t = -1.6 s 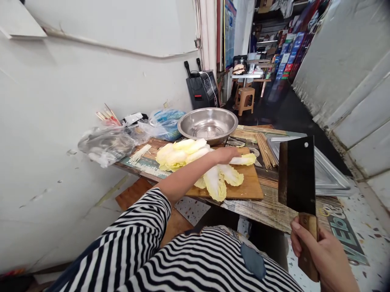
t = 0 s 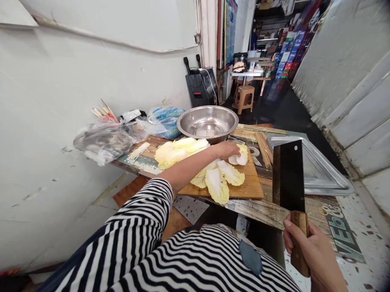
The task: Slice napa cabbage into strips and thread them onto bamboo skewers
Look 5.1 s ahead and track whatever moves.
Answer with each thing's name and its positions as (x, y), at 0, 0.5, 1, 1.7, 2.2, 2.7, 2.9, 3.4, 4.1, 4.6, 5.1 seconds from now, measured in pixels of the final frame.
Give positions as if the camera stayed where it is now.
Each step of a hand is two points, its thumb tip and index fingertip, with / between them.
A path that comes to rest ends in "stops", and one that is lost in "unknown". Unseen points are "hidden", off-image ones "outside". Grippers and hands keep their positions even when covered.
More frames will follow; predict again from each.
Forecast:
cleaver with wooden handle: hidden (289, 186) (335, 148) (252, 152) (252, 155) (250, 155) (247, 147) (278, 136) (253, 158) (265, 151) (253, 152)
napa cabbage leaf: (241, 156) (242, 156) (246, 156) (243, 154) (242, 154) (232, 150) (234, 150) (246, 152) (240, 155) (246, 155) (243, 157)
left hand: (229, 154)/(239, 155) (228, 156)/(230, 160) (240, 159)/(238, 158) (238, 165)/(237, 165) (239, 165)/(238, 165) (239, 164)/(238, 165) (238, 165)/(237, 166) (240, 154)/(240, 157) (227, 153)/(224, 155) (235, 159)/(233, 160) (237, 163)/(234, 162)

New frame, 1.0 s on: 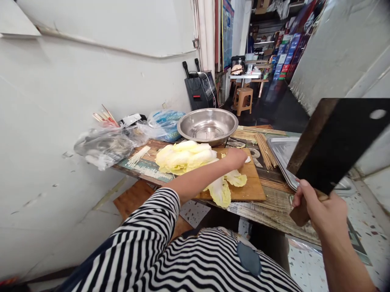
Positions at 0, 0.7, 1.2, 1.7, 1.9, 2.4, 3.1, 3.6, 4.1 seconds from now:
cleaver with wooden handle: (335, 150) (253, 154) (252, 157) (251, 157) (247, 149) (278, 138) (254, 160) (265, 153) (253, 154)
napa cabbage leaf: (247, 159) (244, 157) (242, 157) (233, 153) (235, 153) (247, 154) (241, 158) (247, 158) (244, 160)
left hand: (241, 162)/(239, 160) (238, 167)/(238, 168) (240, 167)/(239, 167) (240, 167)/(239, 168) (239, 168)/(238, 169) (241, 156)/(241, 159) (227, 156)/(225, 158) (236, 162)/(234, 163) (237, 166)/(234, 165)
right hand: (299, 179)/(301, 199) (262, 165)/(263, 166) (264, 166)/(264, 167) (262, 166)/(261, 168) (259, 158)/(259, 159) (285, 152)/(283, 156) (267, 170)/(267, 174) (276, 165)/(275, 167) (265, 165)/(264, 167)

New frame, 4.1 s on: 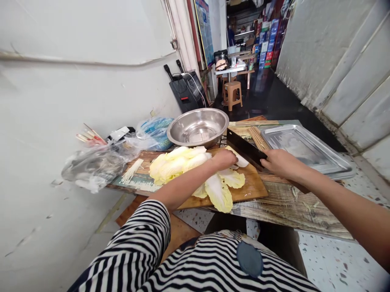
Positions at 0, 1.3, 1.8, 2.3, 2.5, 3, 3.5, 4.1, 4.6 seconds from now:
cleaver with wooden handle: (249, 150) (257, 147) (268, 147) (270, 148) (263, 150) (250, 149) (247, 151) (252, 140) (258, 147)
napa cabbage leaf: (239, 159) (229, 165) (229, 165) (229, 165) (229, 165) (229, 165) (229, 165) (229, 165) hidden
napa cabbage leaf: (233, 178) (232, 178) (236, 163) (241, 158) (243, 157) (242, 157) (242, 160) (234, 157) (223, 163)
napa cabbage leaf: (219, 194) (219, 194) (219, 194) (219, 194) (219, 194) (219, 194) (219, 194) (219, 194) (224, 200)
left hand: (235, 164)/(232, 163) (222, 169)/(227, 168) (233, 159)/(227, 164) unknown
right hand: (262, 159)/(262, 161) (270, 157)/(272, 161) (281, 159)/(285, 164) (280, 161)/(283, 167) (275, 162)/(277, 165) (262, 158)/(263, 162) (262, 160)/(263, 166) (263, 149)/(265, 151) (270, 157)/(275, 163)

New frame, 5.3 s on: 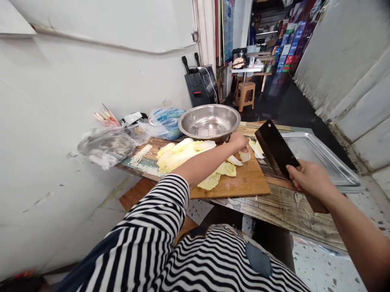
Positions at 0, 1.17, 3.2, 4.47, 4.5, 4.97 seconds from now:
cleaver with wooden handle: (279, 152) (253, 148) (263, 147) (244, 162) (245, 163) (278, 152)
napa cabbage leaf: (244, 155) (247, 154) (232, 156) stops
napa cabbage leaf: hidden hidden hidden (221, 132) (220, 130) (248, 155)
left hand: (249, 140)/(248, 145) (239, 160)/(237, 159) (225, 145)/(228, 147) (208, 132)/(214, 133) (208, 129)/(213, 131) (244, 146)/(250, 147)
right hand: (287, 166)/(291, 173) (266, 157)/(267, 159) (274, 158)/(275, 165) (257, 169)/(260, 174) (257, 169)/(260, 174) (286, 164)/(288, 172)

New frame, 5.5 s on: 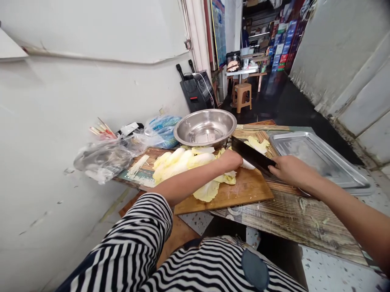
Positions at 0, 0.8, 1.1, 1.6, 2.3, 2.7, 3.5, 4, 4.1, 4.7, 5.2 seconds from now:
cleaver with wooden handle: (255, 157) (250, 154) (247, 154) (261, 149) (257, 163) (250, 165) (284, 159) (268, 156) (262, 154) (254, 156) (252, 155)
napa cabbage leaf: (246, 163) (245, 162) (243, 163) (225, 162) (225, 162) (225, 162) (225, 162) hidden hidden hidden hidden
napa cabbage leaf: hidden hidden hidden (203, 152) (207, 154) (202, 137) (252, 160) (251, 157) (247, 157) (246, 162) (246, 162)
left hand: (235, 165)/(235, 165) (234, 167)/(235, 167) (233, 163)/(235, 164) (214, 166)/(217, 170) (203, 161)/(200, 156) (201, 141)/(199, 146) (248, 155)/(255, 157) (243, 163)/(242, 164) (241, 163)/(241, 165) (240, 165)/(239, 166) (238, 161)/(237, 163)
right hand: (270, 166)/(272, 170) (263, 163)/(265, 164) (260, 163)/(262, 168) (273, 161)/(276, 165) (264, 174)/(272, 185) (256, 173)/(261, 182) (289, 176)/(296, 187) (278, 169)/(280, 176) (273, 167)/(275, 172) (263, 166)/(264, 174) (262, 164)/(263, 166)

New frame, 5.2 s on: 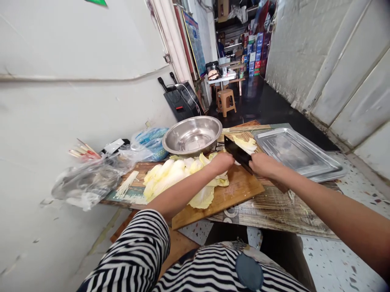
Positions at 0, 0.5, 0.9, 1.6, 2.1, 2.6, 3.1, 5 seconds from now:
cleaver with wooden handle: (240, 155) (245, 155) (247, 155) (247, 156) (262, 154) (267, 155) (280, 152) (237, 156)
napa cabbage leaf: (235, 162) (213, 169) (217, 172) stops
broad napa cabbage leaf: (202, 197) (202, 197) (206, 192) (196, 169) (247, 166) (246, 164) (242, 145) (242, 145)
left hand: (229, 162)/(228, 164) (206, 169)/(211, 169) (204, 210)/(201, 207) (194, 152)/(189, 158) (246, 155)/(246, 155) (230, 167)/(244, 159) (229, 151)/(227, 150) (227, 163)/(228, 166)
right hand: (250, 162)/(252, 164) (256, 164)/(258, 167) (257, 165)/(260, 170) (256, 166)/(258, 170) (268, 168)/(269, 174) (274, 170)/(279, 176) (285, 169)/(288, 177) (248, 164)/(253, 175)

